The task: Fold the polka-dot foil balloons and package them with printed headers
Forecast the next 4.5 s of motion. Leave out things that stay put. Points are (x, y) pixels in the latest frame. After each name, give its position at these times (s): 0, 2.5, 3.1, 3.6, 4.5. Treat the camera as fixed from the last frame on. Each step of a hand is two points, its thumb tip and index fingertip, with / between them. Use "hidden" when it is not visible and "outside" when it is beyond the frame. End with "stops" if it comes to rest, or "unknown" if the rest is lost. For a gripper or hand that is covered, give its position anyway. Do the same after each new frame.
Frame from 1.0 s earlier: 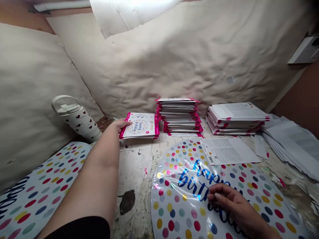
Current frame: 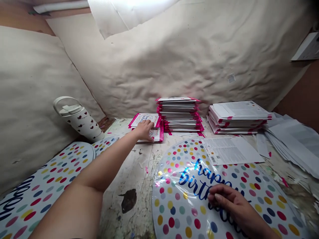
left hand: (152, 142)/(155, 126) (161, 93)/(163, 92) (167, 94)/(164, 89) (161, 96)/(159, 94) (155, 89)/(155, 90)
right hand: (216, 193)/(210, 192) (197, 94)/(199, 92) (203, 96)/(200, 95) unknown

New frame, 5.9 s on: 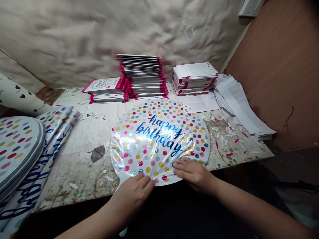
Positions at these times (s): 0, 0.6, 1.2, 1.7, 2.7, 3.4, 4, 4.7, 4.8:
polka-dot happy birthday foil balloon: (160, 135) (161, 135) (163, 142) (163, 142) (161, 129) (160, 129) (159, 130) (140, 119) (136, 124)
left hand: (147, 187)/(152, 189) (160, 173)/(153, 176) (156, 178)/(155, 181) (130, 192)/(138, 170) (120, 131)/(120, 138) (149, 152)/(145, 137) (153, 157)/(152, 141) (170, 158)/(162, 141) (163, 164)/(160, 151)
right hand: (183, 177)/(172, 173) (198, 178)/(188, 167) (165, 181)/(171, 181) (180, 186)/(168, 181) (196, 122)/(199, 128) (196, 121)/(201, 122) (204, 138)/(210, 128) (136, 136)/(135, 137) (129, 146)/(122, 146)

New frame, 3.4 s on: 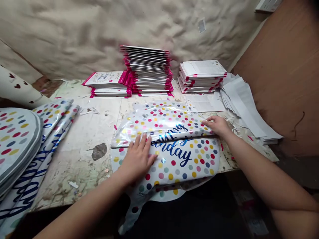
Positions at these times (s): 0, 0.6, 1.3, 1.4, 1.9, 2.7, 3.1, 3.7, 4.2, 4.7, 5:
polka-dot happy birthday foil balloon: (163, 128) (163, 128) (142, 117) (137, 122) (136, 126) (163, 146) (169, 146) (173, 148) (173, 149) (173, 147) (173, 150)
left hand: (153, 151)/(148, 136) (157, 157)/(156, 141) (175, 159)/(167, 141) (168, 165)/(164, 151) (115, 147)/(119, 146) (128, 143)/(129, 137) (153, 109)/(152, 119) (164, 120)/(165, 115) (176, 142)/(178, 127) (176, 140)/(171, 123) (168, 129)/(167, 117)
right hand: (201, 121)/(206, 123) (210, 139)/(215, 129) (140, 136)/(139, 136) (132, 145)/(124, 144) (133, 151)/(130, 137) (190, 154)/(180, 151) (190, 160)/(181, 159) (191, 159)/(183, 159) (199, 137)/(193, 128) (201, 131)/(198, 130) (189, 149)/(177, 144)

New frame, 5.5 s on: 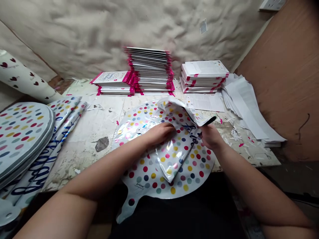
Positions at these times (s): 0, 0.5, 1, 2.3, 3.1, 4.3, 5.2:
polka-dot happy birthday foil balloon: (177, 139) (166, 140) (170, 144) (166, 131) (165, 130) (177, 136) (177, 133)
right hand: (196, 120)/(191, 119) (185, 149)/(174, 142) (196, 160)/(195, 139) (185, 130)/(188, 135) (184, 143)/(179, 136) (185, 129)/(186, 137) (183, 125)/(181, 113)

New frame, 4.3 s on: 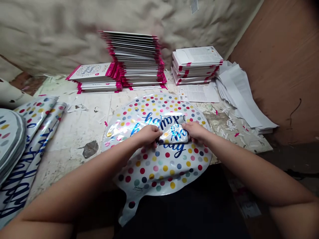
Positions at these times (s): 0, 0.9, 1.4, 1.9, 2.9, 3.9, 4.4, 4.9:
polka-dot happy birthday foil balloon: (173, 133) (173, 129) (162, 139) (188, 160) (223, 120) (218, 121) (218, 120) (217, 128)
white printed packaging envelope: (198, 92) (198, 92) (190, 92) (183, 131) (179, 139) (179, 139) (183, 138) (181, 139)
left hand: (163, 132)/(160, 137) (169, 132)/(166, 130) (152, 141)/(153, 134) (174, 158)/(182, 149) (198, 136)/(198, 132) (199, 140)/(193, 126) (200, 129)/(196, 129) (199, 133)/(196, 130)
right hand: (180, 124)/(182, 133) (178, 120)/(175, 108) (198, 89)/(193, 85) unknown

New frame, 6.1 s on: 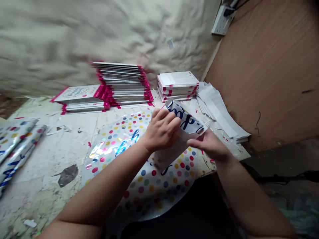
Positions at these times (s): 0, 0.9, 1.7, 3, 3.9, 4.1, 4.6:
white printed packaging envelope: (170, 141) (160, 155) (172, 179) (174, 163) (164, 152) (161, 155) (163, 148)
left hand: (179, 132)/(178, 129) (150, 146)/(151, 135) (152, 159)/(151, 168) (153, 159)/(157, 167) (159, 192)/(161, 176) (159, 192)/(160, 181) (147, 171)/(154, 167)
right hand: (188, 133)/(187, 118) (171, 134)/(168, 128) (160, 153)/(158, 157) (190, 142)/(187, 143) (166, 192)/(165, 174) (172, 189)/(167, 181) (172, 172)/(164, 164)

